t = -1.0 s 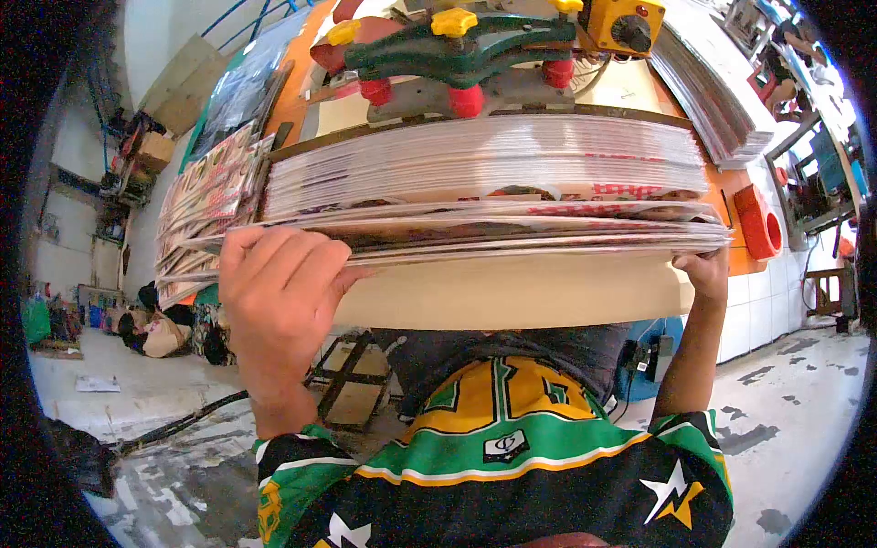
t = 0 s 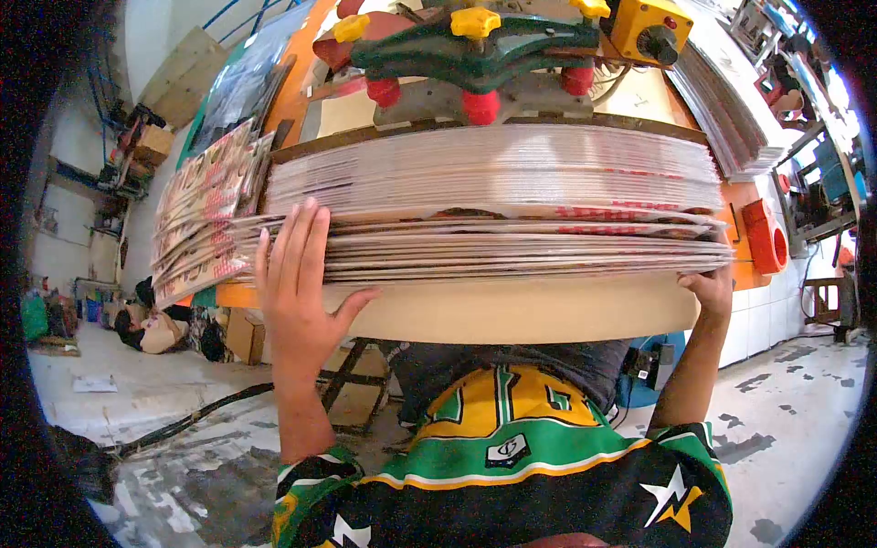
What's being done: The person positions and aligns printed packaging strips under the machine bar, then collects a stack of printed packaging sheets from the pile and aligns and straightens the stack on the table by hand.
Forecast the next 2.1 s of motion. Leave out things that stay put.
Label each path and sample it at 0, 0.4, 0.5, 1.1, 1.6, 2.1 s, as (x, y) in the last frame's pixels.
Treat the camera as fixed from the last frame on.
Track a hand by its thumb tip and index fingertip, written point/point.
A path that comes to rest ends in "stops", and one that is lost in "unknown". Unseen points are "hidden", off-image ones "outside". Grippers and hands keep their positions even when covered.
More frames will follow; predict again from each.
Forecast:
stack of printed packaging sheets: (493, 249) (494, 263) (506, 264) (559, 261) (552, 260) (481, 250)
left hand: (379, 292)/(322, 215) (370, 299)/(322, 235) (368, 297)/(323, 236) (370, 291)/(327, 231) (364, 290)/(323, 230) (261, 301)/(228, 244)
right hand: (681, 282)/(692, 215) (685, 295)/(690, 224) (690, 293)/(708, 214) (696, 295)/(707, 234) (693, 286)/(705, 231) (697, 272)/(733, 205)

